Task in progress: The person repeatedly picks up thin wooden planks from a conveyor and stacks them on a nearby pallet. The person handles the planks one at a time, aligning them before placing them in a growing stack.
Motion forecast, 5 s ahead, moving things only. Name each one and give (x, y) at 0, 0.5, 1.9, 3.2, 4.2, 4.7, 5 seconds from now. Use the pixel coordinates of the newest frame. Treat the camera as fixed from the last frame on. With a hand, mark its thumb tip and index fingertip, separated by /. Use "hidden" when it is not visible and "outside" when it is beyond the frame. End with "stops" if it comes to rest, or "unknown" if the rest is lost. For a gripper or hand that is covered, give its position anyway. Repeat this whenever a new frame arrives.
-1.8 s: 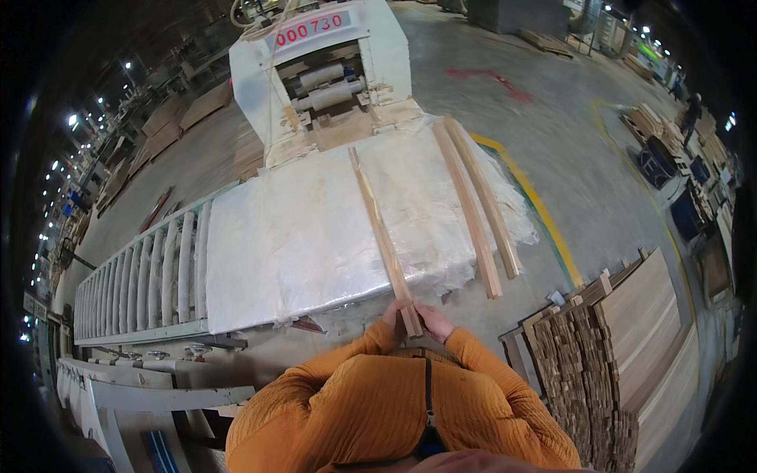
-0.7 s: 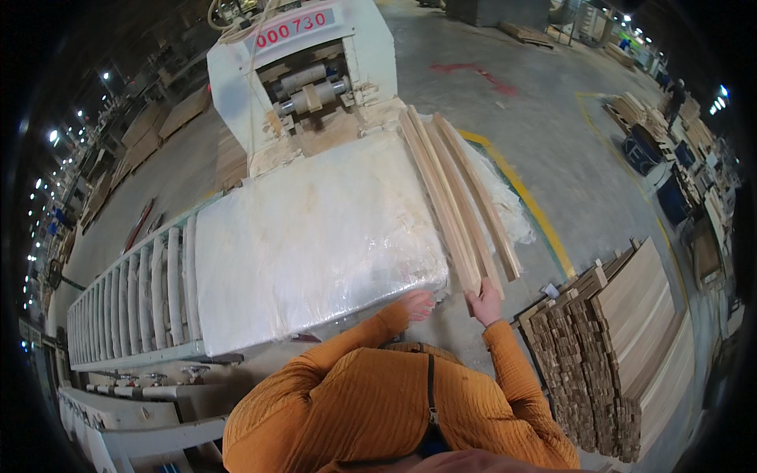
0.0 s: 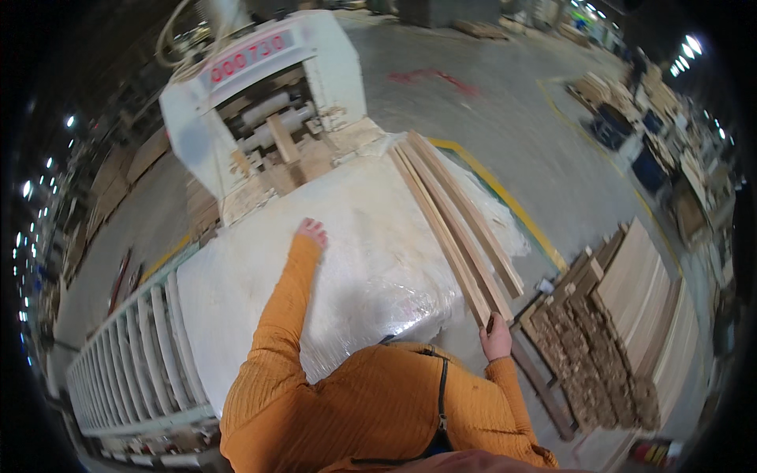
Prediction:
thin wooden plank: (283, 138) (299, 149) (365, 233) (386, 292) (434, 235) stops
left hand: (307, 215)/(312, 219) (288, 165)/(294, 174) (380, 278)/(372, 276) (387, 360)/(406, 367) (343, 268)/(353, 272) (311, 173)/(309, 184) (321, 194)/(313, 202)
right hand: (482, 328)/(493, 314) (475, 363)/(487, 354) (464, 360)/(464, 355) (425, 350)/(422, 347) (462, 317)/(473, 309) (467, 324)/(477, 313) (471, 312)/(475, 302)

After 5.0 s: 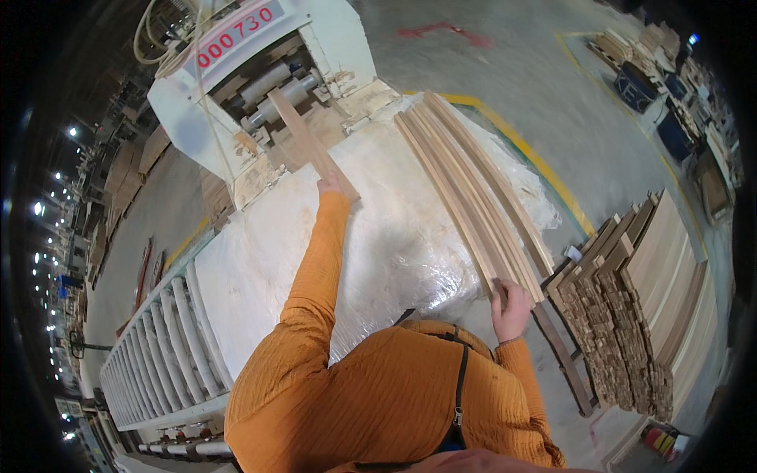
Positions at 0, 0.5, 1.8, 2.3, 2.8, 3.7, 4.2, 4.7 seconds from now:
thin wooden plank: (313, 145) (346, 214) (381, 287) (388, 281) (384, 260) (446, 209) stops
left hand: (333, 169)/(326, 177) (371, 241)/(359, 245) (433, 343)/(409, 326) (431, 342)/(406, 322) (423, 321)/(425, 306) (390, 236)/(395, 234) (363, 241)/(368, 239) (377, 242)/(381, 243)
right hand: (499, 295)/(504, 284) (500, 315)/(502, 306) (430, 327)/(423, 338) (434, 330)/(427, 327) (445, 342)/(437, 328) (483, 305)/(498, 282) (484, 304)/(502, 275) (497, 296)/(520, 276)

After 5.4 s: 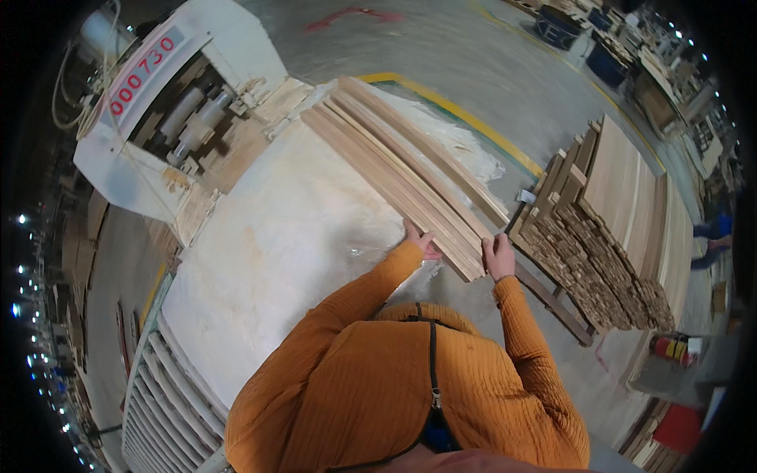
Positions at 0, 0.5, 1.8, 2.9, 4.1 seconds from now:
thin wooden plank: (203, 130) (203, 130) (221, 153) (381, 295) (367, 269)
left hand: (436, 230)/(404, 222) (382, 224)/(384, 225) (252, 167)/(268, 178) (424, 319)/(455, 318) (386, 261)/(367, 260)
right hand: (486, 239)/(495, 241) (504, 247)/(505, 239) (486, 247)/(491, 231) (429, 308)/(420, 322) (451, 334)/(452, 312)

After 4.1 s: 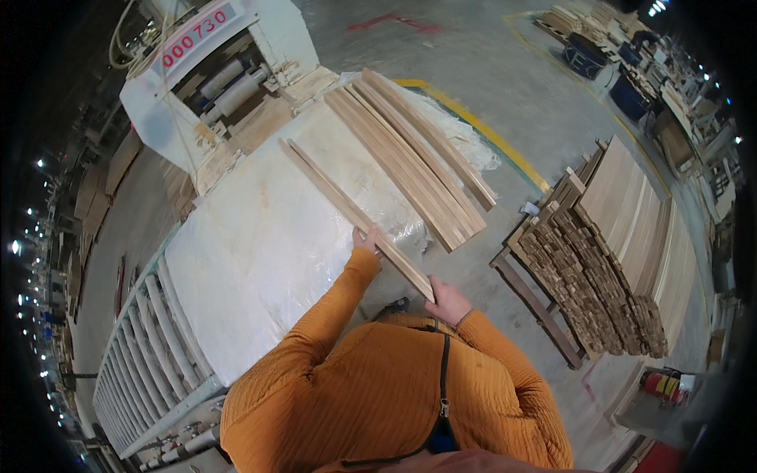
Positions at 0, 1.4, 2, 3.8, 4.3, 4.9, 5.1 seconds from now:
thin wooden plank: (355, 216) (389, 169) (388, 170) hidden hidden hidden hidden
bundle of wooden planks: hidden (399, 170) (398, 169) (516, 270) (610, 287) (647, 249) (647, 245)
left hand: (376, 224)/(361, 226) (385, 182)/(382, 183) (385, 183)/(383, 186) (464, 207)/(478, 189) (612, 240)/(617, 237) (649, 226)/(645, 237) (647, 229)/(638, 235)
right hand: (427, 302)/(431, 280) (482, 228)/(472, 232) (488, 220)/(481, 224) (549, 380)/(572, 344) (583, 387)/(592, 379) (620, 325)/(608, 333) (626, 306)/(615, 317)

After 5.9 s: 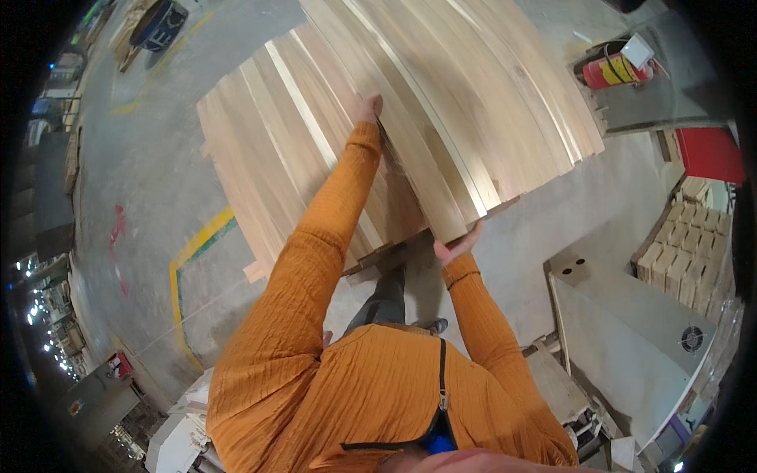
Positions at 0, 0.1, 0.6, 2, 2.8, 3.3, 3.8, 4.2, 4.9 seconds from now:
bundle of wooden planks: (396, 118) (394, 115) (385, 112) (332, 204) stops
narrow wooden strips: (232, 417) (232, 417) (232, 417) (232, 417) (237, 406) (234, 397) stops
left hand: (376, 92)/(372, 91) (377, 88)/(369, 88) (383, 95)/(371, 93) (356, 411)/(354, 400) (312, 449)/(314, 443) (312, 444)/(317, 439) stops
right hand: (483, 215)/(460, 203) (479, 210)/(462, 197) (481, 208)/(460, 208) (429, 332)/(425, 325) (287, 393)/(287, 381) (344, 400)/(346, 390) (354, 403)/(356, 395) (360, 396)/(362, 388) (369, 395)/(371, 386)

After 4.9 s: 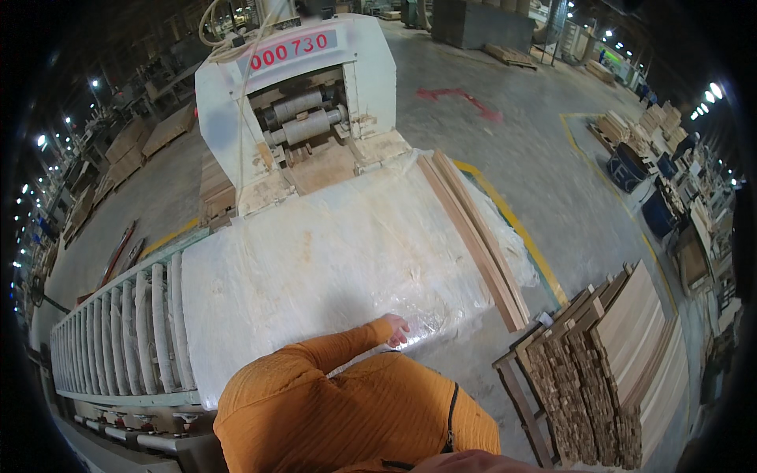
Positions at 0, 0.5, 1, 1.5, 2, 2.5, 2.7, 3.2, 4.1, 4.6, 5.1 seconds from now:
thin wooden plank: hidden (308, 129) (308, 129) (308, 129) (313, 134) (318, 140) (321, 149) (340, 182) (432, 331) (433, 318) (450, 287)
left hand: (409, 325)/(409, 330) (409, 324)/(409, 329) (409, 325)/(409, 330) (395, 289)/(404, 291) (319, 155)/(314, 165) (343, 171)/(332, 171) (343, 176)/(330, 177) (365, 203)/(334, 202) (413, 351)/(427, 345) (427, 343)/(447, 347) (459, 309)/(446, 305)
right hand: (456, 398)/(459, 398) (456, 399)/(458, 399) (456, 399)/(459, 399) (457, 400)/(460, 401) (459, 401)/(463, 402) (458, 399)/(462, 399) (459, 392)/(463, 391) (460, 390)/(460, 391) (427, 355)/(420, 363) (434, 363)/(440, 353) (477, 373)/(488, 362)

